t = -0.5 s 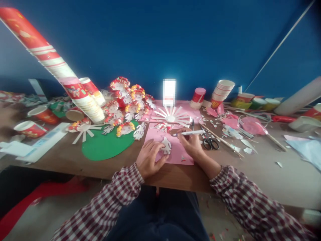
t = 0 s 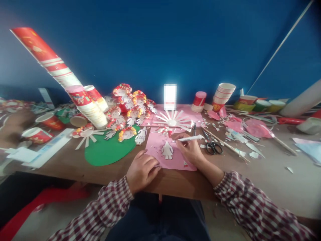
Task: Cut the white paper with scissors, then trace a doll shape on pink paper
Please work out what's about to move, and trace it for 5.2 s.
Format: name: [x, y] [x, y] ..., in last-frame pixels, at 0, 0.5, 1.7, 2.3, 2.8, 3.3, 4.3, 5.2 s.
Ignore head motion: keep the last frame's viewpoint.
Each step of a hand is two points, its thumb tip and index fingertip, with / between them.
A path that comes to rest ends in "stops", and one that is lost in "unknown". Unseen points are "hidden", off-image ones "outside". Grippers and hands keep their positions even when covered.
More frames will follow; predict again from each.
white marker pen: [190, 139] [193, 136] [188, 139] [189, 147] stops
left hand: [159, 169]/[160, 167] [164, 137]/[167, 137] [165, 155]/[169, 155] stops
right hand: [177, 141]/[176, 141] [179, 136]/[179, 136] [176, 144]/[177, 146] [176, 151]/[177, 153] [176, 152]/[176, 154] [176, 151]/[177, 154] [178, 150]/[179, 153] [176, 153]/[176, 153]

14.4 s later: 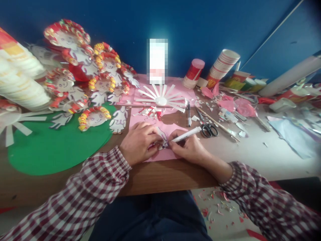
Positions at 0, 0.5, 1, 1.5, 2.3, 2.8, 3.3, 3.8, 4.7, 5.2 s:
right hand: [171, 144]/[171, 145] [173, 146]/[171, 145] [173, 146]/[172, 145] [173, 145]/[172, 145] [174, 144]/[173, 144] [172, 143]/[172, 142] [174, 139]/[172, 137] [171, 141]/[173, 143] stops

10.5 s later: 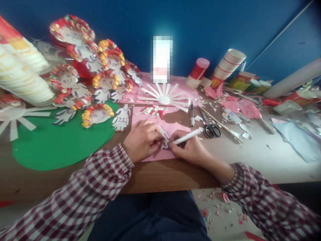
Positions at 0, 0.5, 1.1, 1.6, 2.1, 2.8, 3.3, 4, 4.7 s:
white marker pen: [188, 137] [187, 137] [188, 135] [194, 133] [197, 133] [198, 128] [202, 122] [199, 121] [178, 126]
left hand: [160, 141]/[164, 141] [160, 141]/[163, 141] [160, 141]/[164, 140] [159, 136]/[164, 133] [150, 125]/[156, 121] [157, 115]/[161, 115] [158, 121]/[161, 122] [160, 130]/[160, 130] [161, 130]/[161, 131]
right hand: [169, 145]/[171, 145] [170, 145]/[171, 145] [171, 144]/[173, 144] [176, 138]/[177, 137] [178, 137]/[179, 136] [180, 132]/[180, 129] [184, 126]/[185, 126] [179, 127]/[179, 126] [161, 132]/[162, 133]

